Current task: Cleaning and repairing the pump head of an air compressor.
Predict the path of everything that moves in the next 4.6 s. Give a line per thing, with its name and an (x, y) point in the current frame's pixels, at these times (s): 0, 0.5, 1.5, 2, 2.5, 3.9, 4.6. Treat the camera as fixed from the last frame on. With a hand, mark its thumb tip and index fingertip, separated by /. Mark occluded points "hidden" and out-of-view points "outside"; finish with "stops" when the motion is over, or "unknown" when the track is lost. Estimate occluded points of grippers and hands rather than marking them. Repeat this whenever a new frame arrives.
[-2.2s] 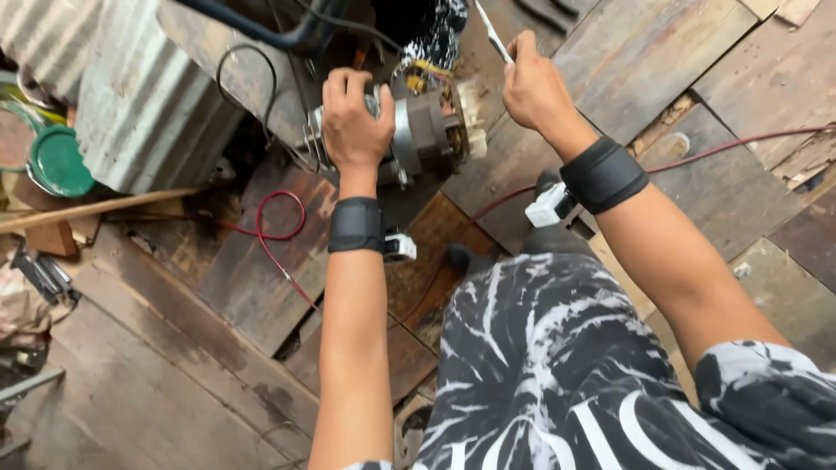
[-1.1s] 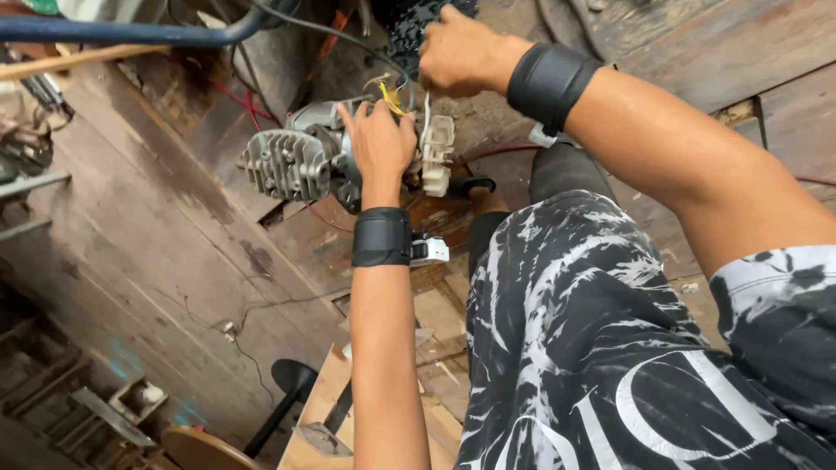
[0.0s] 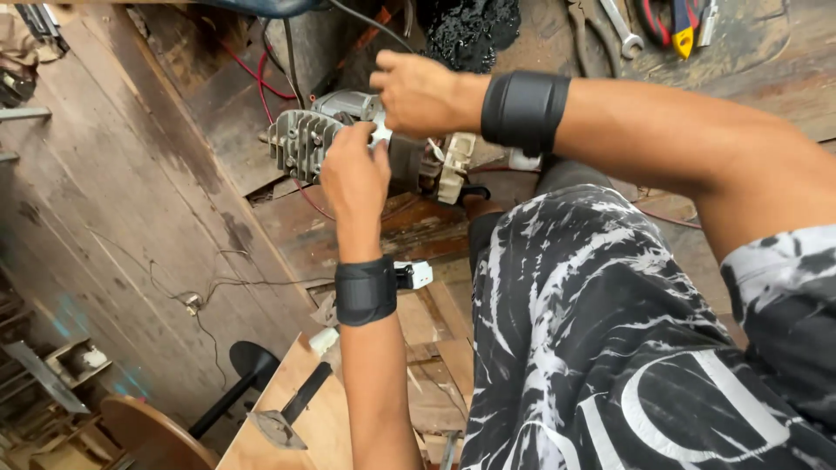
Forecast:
air compressor pump and motor assembly: (366, 146) (374, 142) (377, 116) (379, 83) (380, 50) (384, 53) (377, 49)
white and purple toothbrush: (435, 148) (438, 133) (486, 51) (528, 97) (463, 122) (441, 103) (453, 132)
left hand: (377, 142)/(369, 127) (336, 135)/(302, 112) (343, 85)/(302, 72) unknown
right hand: (405, 126)/(418, 118) (421, 103)/(433, 97) (513, 49)/(533, 49) (546, 117)/(557, 120) (465, 146)/(466, 153) (440, 110)/(428, 124) (450, 159)/(449, 170)

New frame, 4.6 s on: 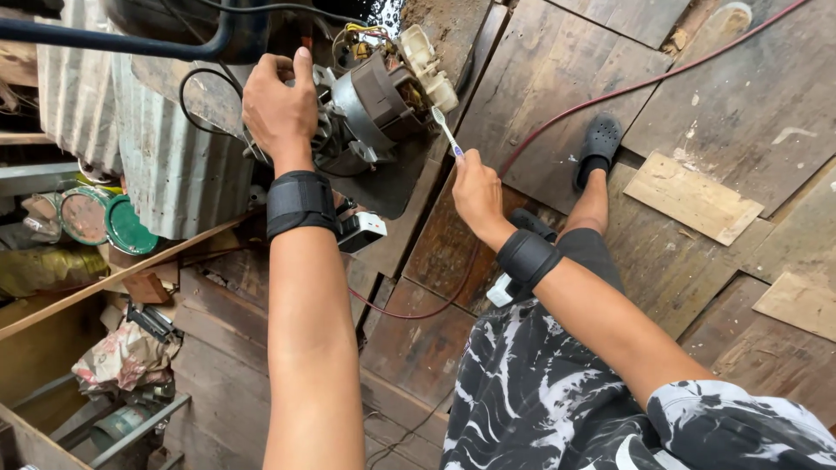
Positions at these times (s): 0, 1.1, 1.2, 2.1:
right hand: (460, 158)/(467, 168) (460, 150)/(464, 160) (460, 147)/(464, 156) (449, 127)/(450, 144)

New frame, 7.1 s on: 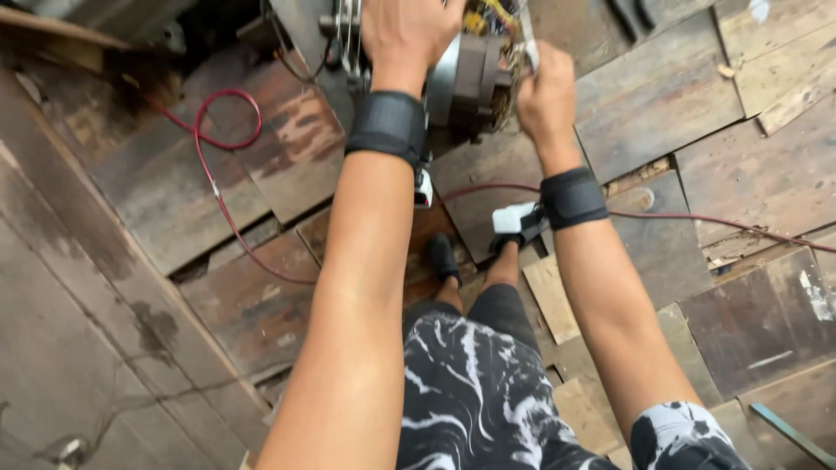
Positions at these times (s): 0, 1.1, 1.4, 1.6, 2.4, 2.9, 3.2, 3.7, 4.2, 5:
air compressor pump and motor assembly: (434, 72) (440, 103) (459, 109) (467, 118) (453, 103) (459, 98) (448, 114) (456, 106) (456, 110) (458, 118)
white and purple toothbrush: (529, 37) (524, 101) (541, 97) (553, 107) (518, 100) (525, 52) (528, 71) (543, 59) (550, 52) (640, 11)
left hand: outside/(427, 1) (421, 35)/(415, 30) (430, 44)/(420, 44) (430, 63)/(421, 61) (409, 43)/(404, 45) (376, 41)/(380, 37) (373, 114)/(333, 116) (429, 83)/(338, 131) (427, 93)/(343, 127) (371, 158)/(351, 149)
right hand: (530, 69)/(529, 44) (520, 81)/(520, 78) (509, 90)/(525, 83) (514, 92)/(530, 84) (511, 90)/(519, 77) (519, 50)/(537, 37) (509, 78)/(522, 62) (513, 78)/(518, 65) (517, 69)/(526, 57) (613, 6)/outside

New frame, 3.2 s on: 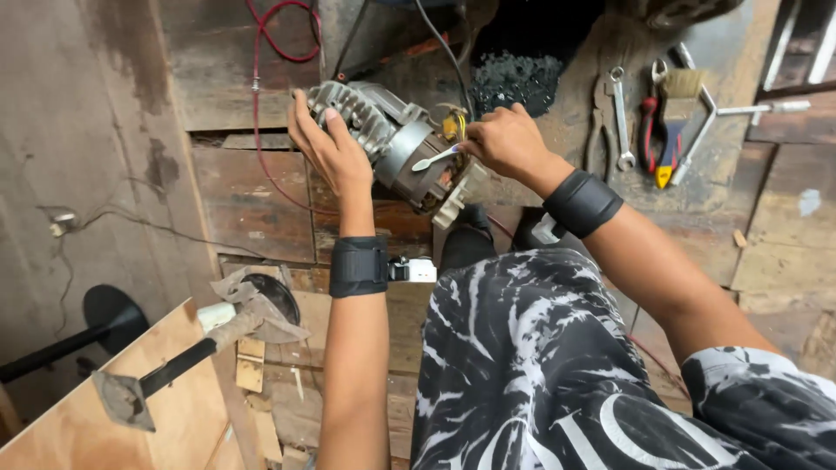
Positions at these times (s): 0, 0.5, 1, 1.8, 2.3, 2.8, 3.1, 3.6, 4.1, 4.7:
air compressor pump and motor assembly: (392, 146) (410, 145) (409, 148) (406, 154) (406, 123) (400, 127) (404, 122) (406, 114) (404, 118) (397, 130)
white and purple toothbrush: (441, 155) (460, 154) (469, 152) (544, 168) (563, 223) (576, 239) (556, 231) (562, 194) (562, 166) (576, 199)
large dark-handled pliers: (601, 124) (601, 124) (601, 124) (601, 124) (601, 124) (601, 124) (601, 124) (601, 124) (601, 124) (629, 103)
left hand: (328, 110)/(297, 90) (394, 114)/(302, 103) (391, 121)/(305, 103) (313, 141)/(307, 123) (374, 123)/(363, 108) (365, 128)/(356, 116) (365, 127)/(356, 116) (362, 124)/(352, 117) (367, 127)/(357, 125) (362, 139)/(351, 135)
right hand: (460, 151)/(479, 145) (462, 153)/(475, 146) (470, 148)/(485, 144) (566, 149)/(585, 153) (615, 208)/(613, 221) (627, 235)/(618, 246) (609, 226)/(604, 237) (606, 187)/(615, 190) (578, 163)/(579, 159) (606, 153)/(622, 142)

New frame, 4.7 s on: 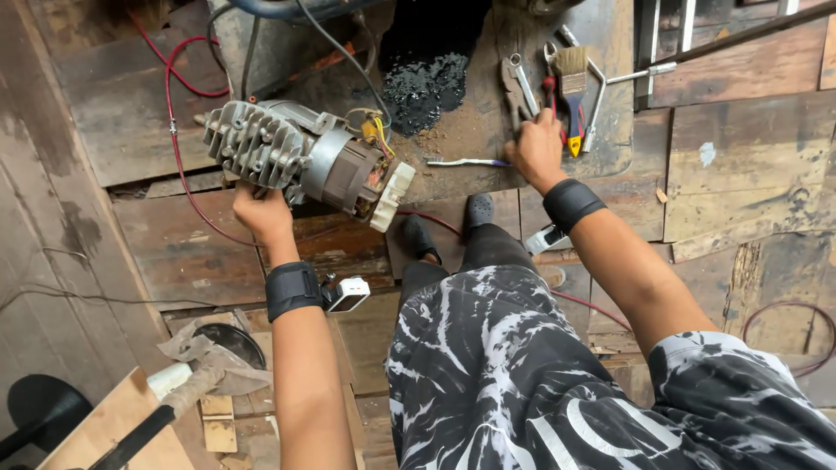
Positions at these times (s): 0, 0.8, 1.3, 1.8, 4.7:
air compressor pump and motor assembly: (311, 159) (404, 144) (404, 144) (404, 144) hidden
large dark-handled pliers: (516, 98) (522, 204) (364, 197) (369, 173) (353, 206)
left hand: (273, 172)/(261, 171) (306, 186)/(304, 173) (354, 233)/(359, 214) (342, 186)/(352, 165) unknown
right hand: (510, 146)/(521, 133) (520, 216)/(511, 226) (362, 222)/(364, 236) (361, 195)/(356, 209) (319, 215)/(362, 217)

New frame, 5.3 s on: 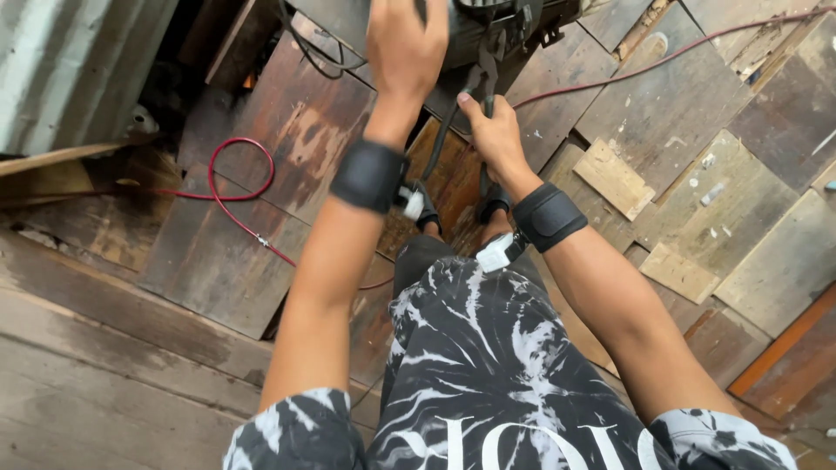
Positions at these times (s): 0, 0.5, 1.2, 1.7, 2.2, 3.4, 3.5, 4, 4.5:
large dark-handled pliers: (478, 86) (469, 72) (457, 97) (461, 101) (455, 117) (466, 106) (457, 106) (440, 105) (456, 106)
left hand: (438, 9)/outside (437, 91)/(437, 69) (446, 122)/(462, 136) (447, 133)/(477, 128) (454, 138)/(486, 150) (491, 157)/(514, 150) (480, 158)/(505, 150) (439, 147)/(475, 155) (467, 149)/(495, 147)
right hand: (462, 92)/(471, 110) (475, 80)/(473, 101) (464, 97)/(463, 116) (466, 96)/(464, 119) (451, 101)/(469, 113) (458, 127)/(486, 96) (449, 129)/(480, 96) (421, 116)/(469, 96) (446, 103)/(490, 87)

